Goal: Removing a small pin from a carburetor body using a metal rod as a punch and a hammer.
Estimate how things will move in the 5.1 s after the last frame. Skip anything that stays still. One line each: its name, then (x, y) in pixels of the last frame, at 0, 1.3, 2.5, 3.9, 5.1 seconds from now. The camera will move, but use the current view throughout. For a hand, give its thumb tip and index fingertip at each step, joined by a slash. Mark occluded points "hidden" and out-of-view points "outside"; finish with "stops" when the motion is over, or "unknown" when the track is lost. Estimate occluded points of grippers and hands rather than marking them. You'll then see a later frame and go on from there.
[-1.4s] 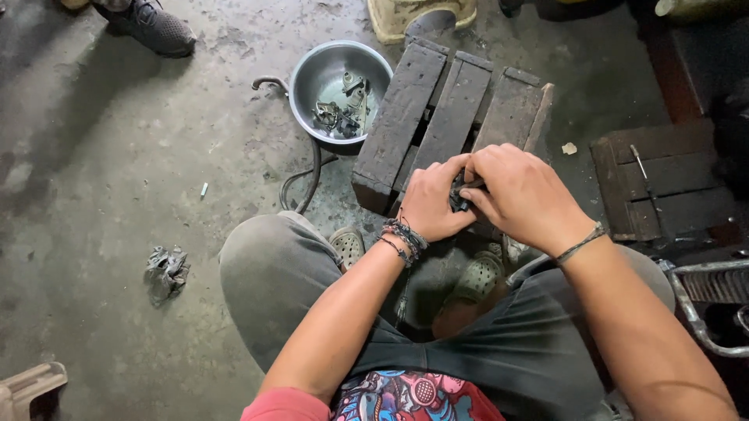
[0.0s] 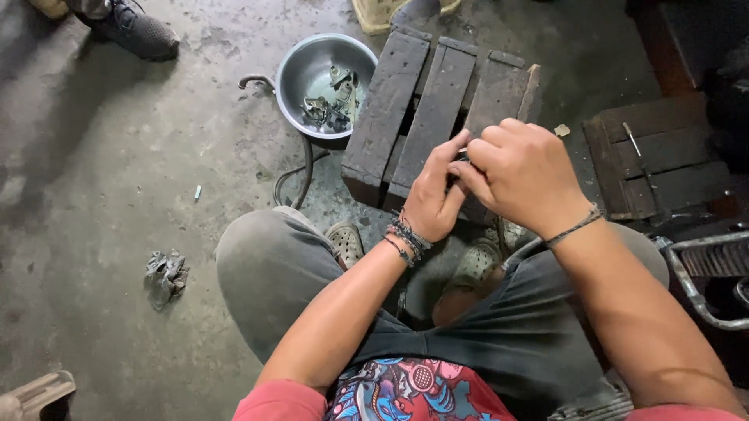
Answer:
metal T-handle wrench: hidden hidden hidden (511, 201) (633, 129)
left hand: (462, 175)/(464, 131) (468, 200)/(436, 138) (460, 177)/(458, 177) (454, 173)/(454, 176) (456, 188)/(456, 176)
right hand: (456, 163)/(485, 165) (465, 179)/(491, 183) (468, 166)/(492, 174) (480, 233)/(490, 225) (620, 160)/(617, 157)

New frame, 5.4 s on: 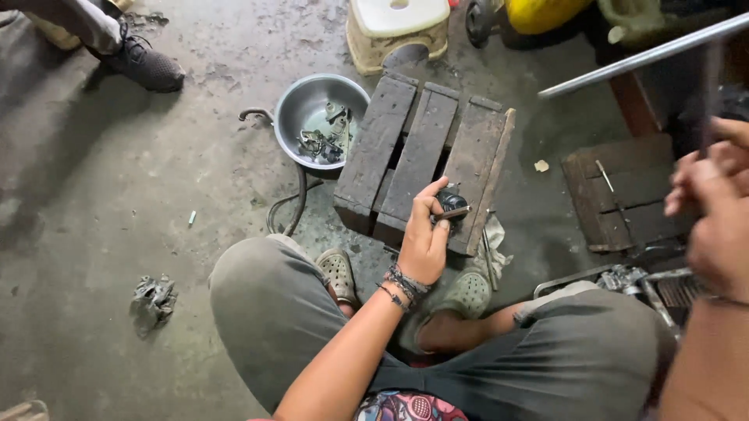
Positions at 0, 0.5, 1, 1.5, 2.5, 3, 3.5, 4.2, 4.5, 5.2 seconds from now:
metal T-handle wrench: (708, 117) (624, 191) (613, 191) (613, 188) (491, 199) (491, 204) (493, 190) (595, 189) stops
left hand: (442, 224)/(441, 214) (442, 231)/(441, 194) (441, 231)/(442, 204) (442, 231)/(439, 217) (455, 226)/(446, 219) (458, 223)/(454, 217) (455, 221)/(456, 218) (454, 224)/(448, 219) stops
right hand: (700, 164)/(716, 122) (634, 205)/(631, 191) (624, 204)/(618, 191) (626, 203)/(619, 190) (473, 215)/(476, 212) (476, 221)/(479, 218) (500, 201)/(494, 209) (604, 189)/(619, 203) stops

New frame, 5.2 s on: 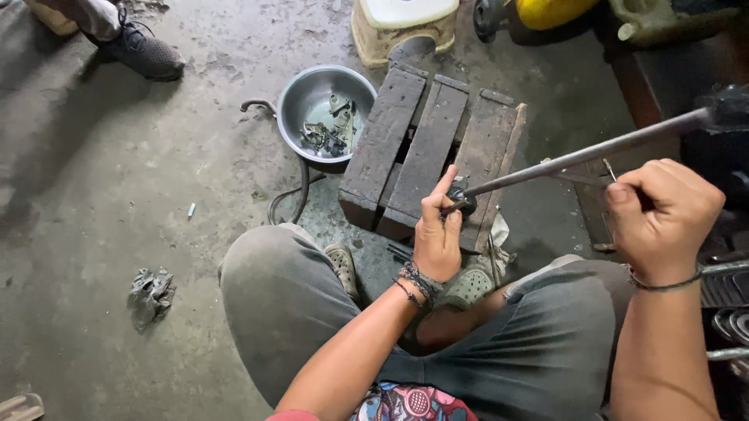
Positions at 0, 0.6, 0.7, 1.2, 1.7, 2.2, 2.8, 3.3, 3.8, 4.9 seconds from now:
metal T-handle wrench: (599, 182) (599, 184) (599, 183) (594, 179) (636, 124) (631, 110) (616, 111) (624, 104) (687, 113) (681, 88)
left hand: (458, 213)/(451, 210) (459, 214)/(452, 207) (459, 213)/(451, 208) (456, 212)/(448, 205) (457, 212)/(453, 197) (459, 210)/(455, 199) (457, 211)/(452, 205) (459, 214)/(450, 210) (455, 218)/(453, 192) (460, 217)/(452, 214)
right hand: (606, 177)/(616, 194) (608, 175)/(624, 195) (605, 179)/(620, 193) (596, 174)/(614, 187) (739, 80)/(642, 128) (719, 82)/(618, 132) (661, 100)/(601, 59) outside outside outside

